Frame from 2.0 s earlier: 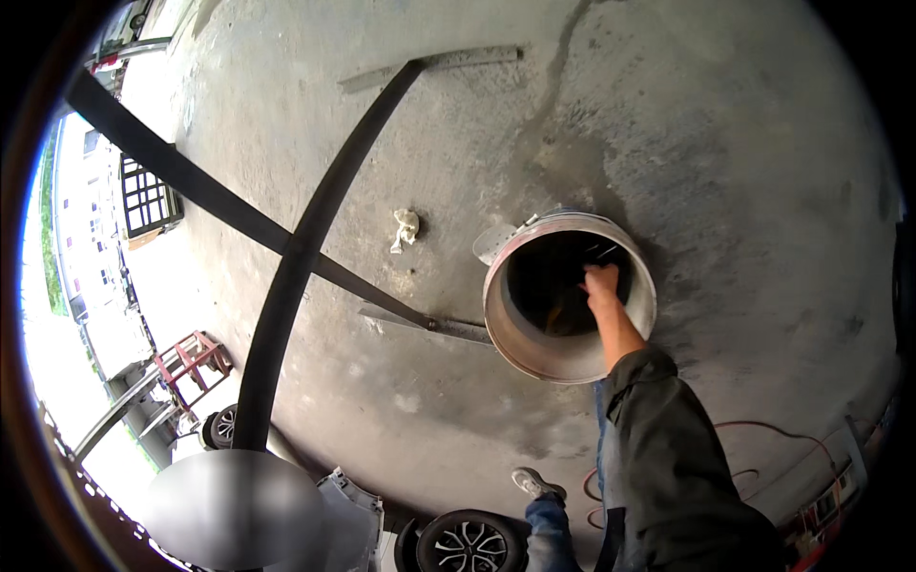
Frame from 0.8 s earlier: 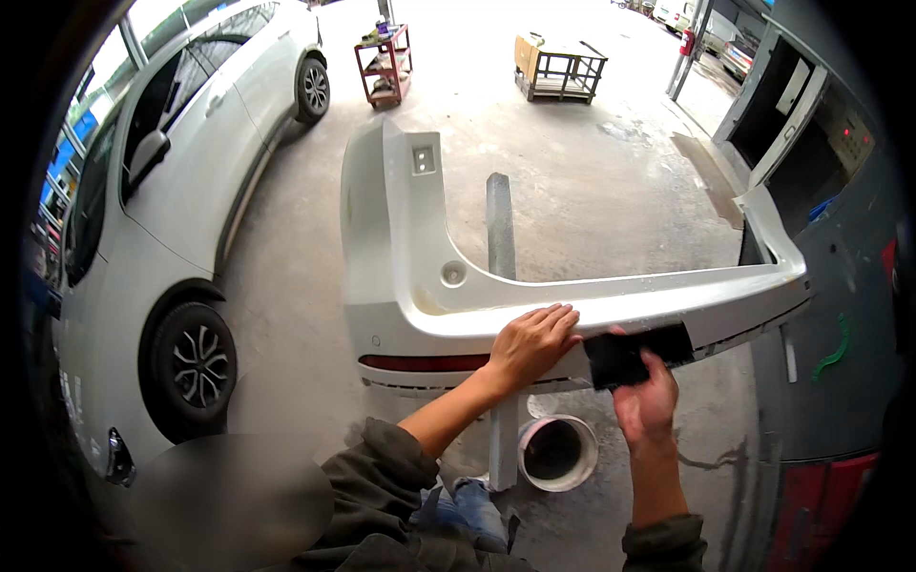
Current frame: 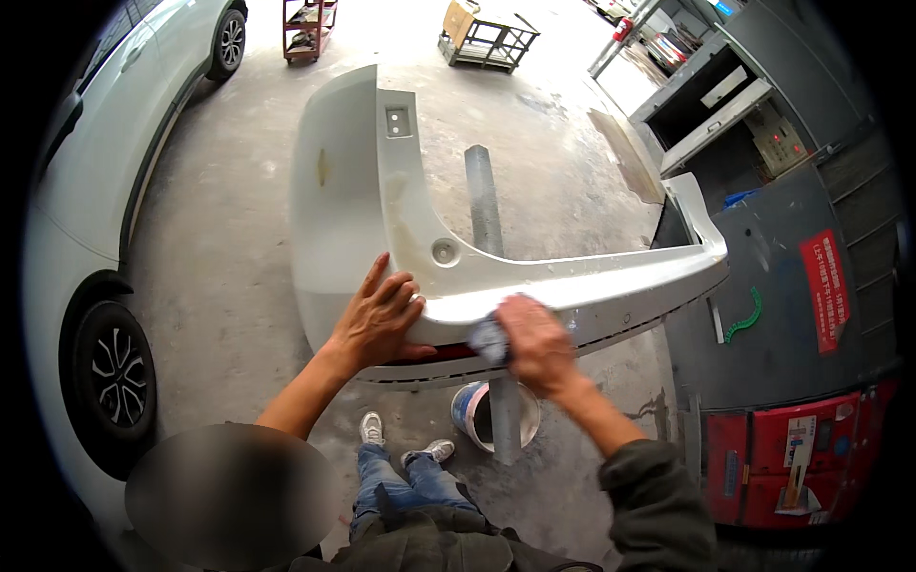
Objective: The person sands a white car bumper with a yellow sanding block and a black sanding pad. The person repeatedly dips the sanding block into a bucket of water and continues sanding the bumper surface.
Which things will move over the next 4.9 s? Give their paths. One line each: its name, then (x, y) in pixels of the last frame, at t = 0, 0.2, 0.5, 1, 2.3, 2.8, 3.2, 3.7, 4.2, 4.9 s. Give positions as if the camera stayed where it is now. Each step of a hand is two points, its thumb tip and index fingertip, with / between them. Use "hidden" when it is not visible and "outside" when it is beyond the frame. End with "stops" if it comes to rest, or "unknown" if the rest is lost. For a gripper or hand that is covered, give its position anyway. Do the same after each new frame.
black sandpaper sheet with yellow backing: (495, 337) (481, 331) (459, 339) (415, 326) (474, 362) (621, 326) (578, 351) (598, 357) (581, 365) (570, 376)
left hand: (431, 352)/(417, 303) (431, 353)/(414, 297) (434, 354)/(419, 287) (407, 335)/(416, 273) (399, 288)/(399, 284) (440, 305)/(434, 293) (571, 332)/(563, 333) (589, 334)/(593, 344) (564, 341)/(564, 349) (575, 363)/(581, 359)
right hand: (519, 335)/(506, 306) (501, 329)/(488, 302) (485, 339)/(474, 304) (440, 353)/(425, 305) (497, 358)/(473, 326) (617, 317)/(618, 316) (591, 349)/(594, 338) (605, 359)/(599, 345) (596, 366)/(591, 358) (589, 376)/(601, 370)

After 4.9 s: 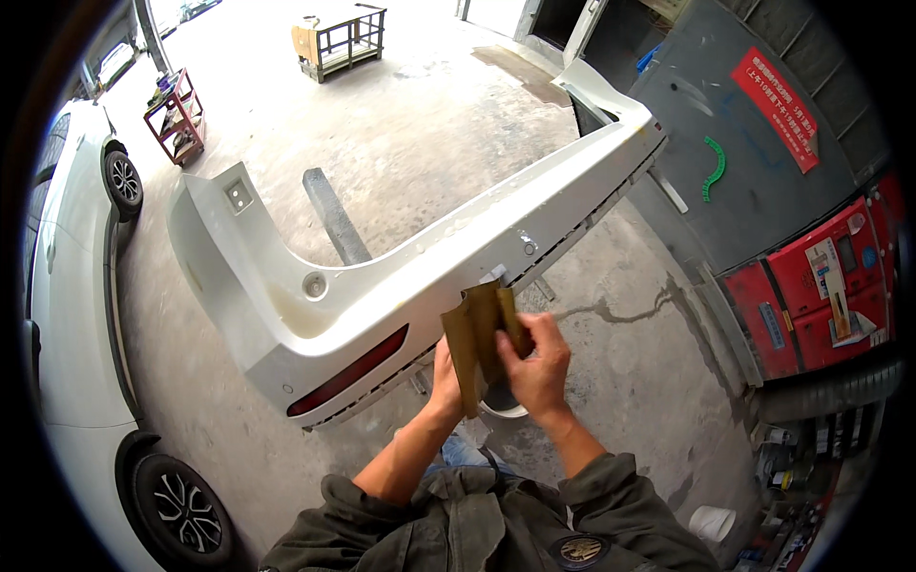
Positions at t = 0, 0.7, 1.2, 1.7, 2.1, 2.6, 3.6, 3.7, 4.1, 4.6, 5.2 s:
black sandpaper sheet with yellow backing: (481, 340) (488, 355) (500, 374) (495, 359) (485, 373) (544, 371) (540, 194) (484, 233) (548, 199) (564, 183) (492, 227)
left hand: (476, 326)/(490, 316) (464, 330)/(479, 345) (492, 337)/(472, 360) (475, 336)/(455, 355) (477, 315)/(461, 308) (514, 247)/(485, 212) (431, 303)/(425, 258) (424, 306)/(419, 261) (415, 323)/(406, 275) (373, 364)/(344, 319) (354, 376)/(319, 336)
right hand: (501, 332)/(513, 319) (506, 346)/(486, 334) (485, 389)/(479, 378) (484, 374)/(471, 359) (485, 373)/(463, 374) (541, 372)/(532, 366) (523, 202)/(567, 173) (478, 243)/(506, 199) (537, 197)/(543, 186) (551, 185)/(557, 177) (483, 236)/(479, 219)

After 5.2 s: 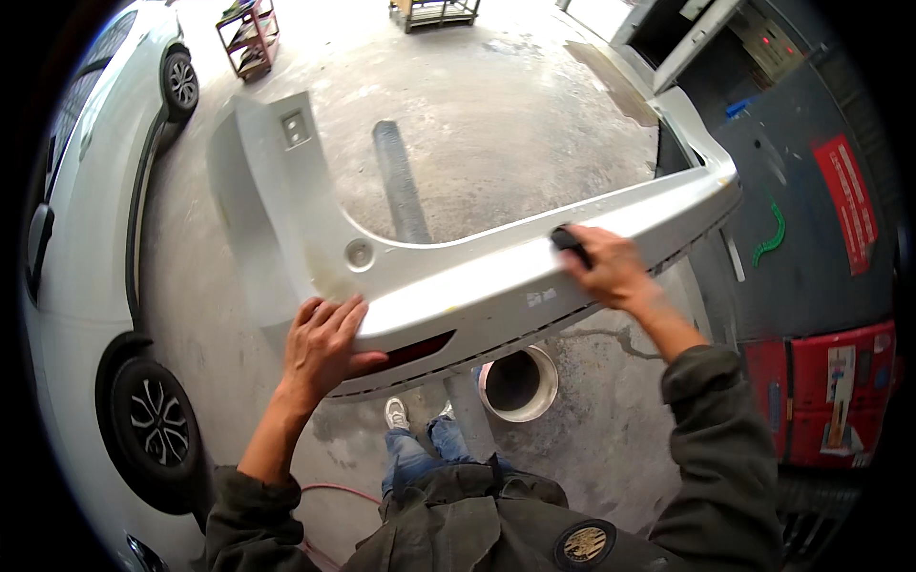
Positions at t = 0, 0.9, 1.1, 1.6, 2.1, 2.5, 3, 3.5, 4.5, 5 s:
black sandpaper sheet with yellow backing: (574, 247) (543, 296) (470, 328) (477, 335) (466, 338) (463, 319) (482, 353) (524, 291) (549, 284) (547, 295)
left hand: (383, 358)/(356, 306) (394, 354)/(369, 304) (399, 351)/(372, 301) (393, 355)/(370, 303) (390, 352)/(370, 301) (396, 349)/(375, 300) (383, 351)/(364, 303) (378, 345)/(372, 291) (380, 339)/(373, 291) (375, 336)/(371, 289)
right hand: (563, 254)/(562, 233) (531, 319)/(517, 278) (485, 340)/(472, 293) (491, 341)/(465, 304) (457, 334)/(443, 298) (487, 327)/(466, 280) (485, 356)/(490, 314) (478, 297)/(553, 279) (526, 293)/(574, 279) (531, 305)/(576, 287)

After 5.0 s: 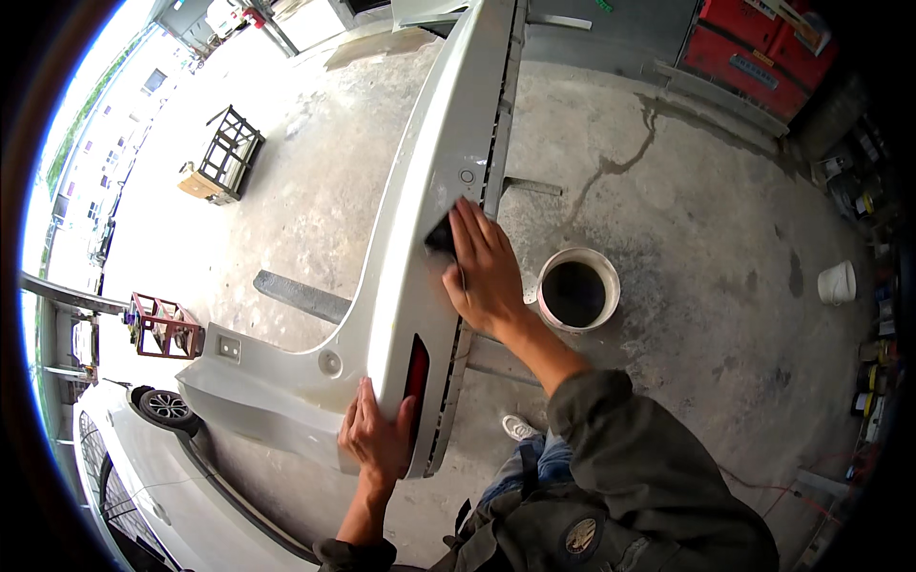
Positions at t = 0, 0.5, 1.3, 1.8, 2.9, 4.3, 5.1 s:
black sandpaper sheet with yellow backing: (449, 237) (453, 213) (439, 221) (414, 299) (482, 367) (444, 339) (436, 412)
left hand: (407, 402)/(364, 380) (410, 400)/(367, 379) (408, 396)/(368, 376) (400, 398)/(364, 378) (407, 390)/(368, 374) (395, 374)/(372, 371) (393, 377)/(377, 382)
right hand: (449, 258)/(459, 205) (424, 239)/(472, 186) (406, 270)/(453, 196) (397, 312)/(435, 239) (480, 373)/(484, 336) (451, 369)/(447, 369) (433, 452)/(434, 448)

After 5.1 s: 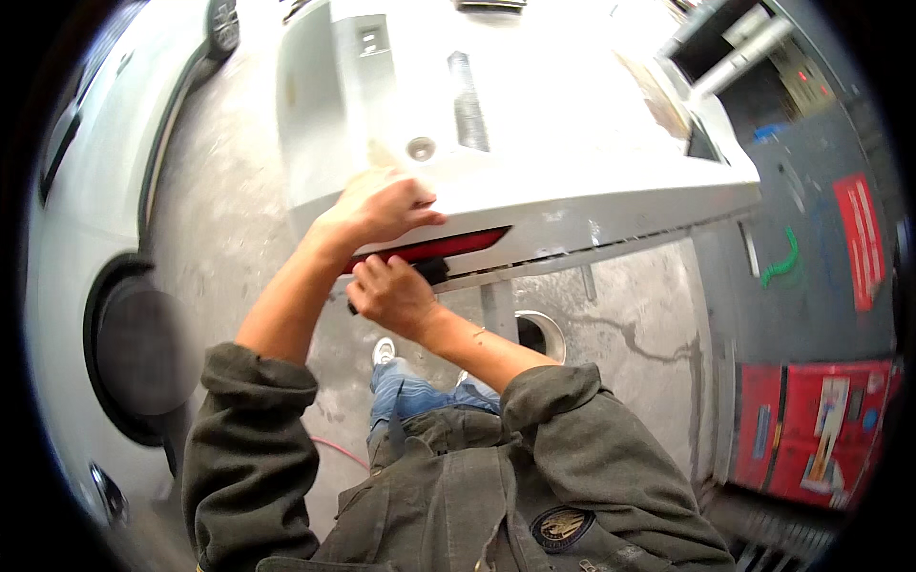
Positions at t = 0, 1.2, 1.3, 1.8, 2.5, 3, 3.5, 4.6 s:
black sandpaper sheet with yellow backing: (412, 277) (539, 261) (527, 278) (544, 265) (549, 266) (551, 259) (547, 240) (559, 224)
left hand: (441, 220)/(419, 207) (441, 250)/(437, 199) (440, 250)/(437, 200) (445, 250)/(441, 203) (446, 256)/(443, 206) (446, 257)/(442, 208) (446, 257)/(442, 208) (440, 235)/(435, 200)
right hand: (367, 293)/(373, 293) (524, 231)/(540, 248) (506, 260)/(525, 269) (527, 243)/(537, 252) (531, 245)/(544, 251) (532, 239)/(547, 247) (526, 232)/(534, 245) (527, 233)/(521, 227)

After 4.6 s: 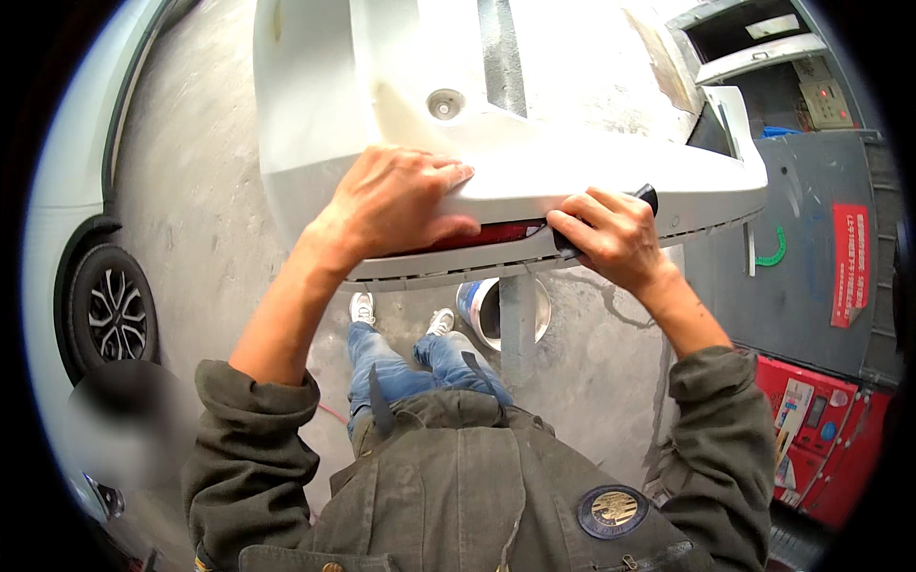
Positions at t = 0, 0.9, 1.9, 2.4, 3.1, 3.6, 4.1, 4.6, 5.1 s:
black sandpaper sheet with yellow backing: (607, 222) (534, 209) (604, 290) (527, 239) (383, 237) (402, 210) (372, 199) (488, 244) (620, 208)
left hand: (468, 215)/(463, 170) (456, 170)/(442, 165) (457, 248)/(470, 206) (424, 235)/(424, 175) (358, 230)/(328, 112) (357, 238)/(330, 138) (367, 246)/(329, 155) (379, 232)/(367, 151) (437, 216)/(450, 177)
right hand: (567, 223)/(564, 217) (474, 225)/(479, 227) (595, 282)/(594, 259) (527, 250)/(518, 204) (392, 261)/(367, 209) (398, 232)/(384, 178) (389, 211)/(371, 153) (487, 260)/(471, 207) (569, 201)/(654, 194)

